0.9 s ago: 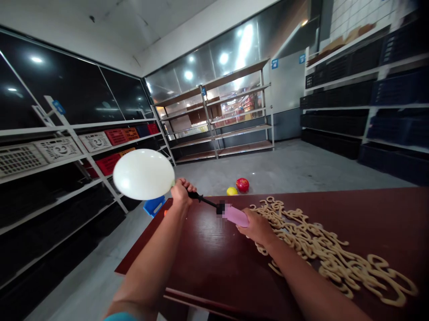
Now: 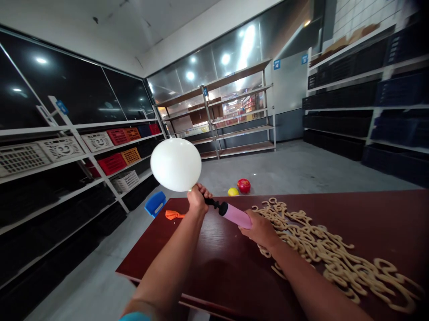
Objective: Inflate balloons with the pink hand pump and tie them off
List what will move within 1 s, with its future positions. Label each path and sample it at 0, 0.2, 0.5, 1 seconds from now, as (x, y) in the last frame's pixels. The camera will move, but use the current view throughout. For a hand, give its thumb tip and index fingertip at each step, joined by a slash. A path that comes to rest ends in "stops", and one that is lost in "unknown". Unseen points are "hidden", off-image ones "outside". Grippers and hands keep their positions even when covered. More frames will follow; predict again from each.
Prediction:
white balloon: (176, 164) (136, 170) (153, 161) (175, 169)
left hand: (202, 186)/(198, 188) (185, 179)/(181, 181) (190, 179)/(187, 181) (203, 187)/(200, 190)

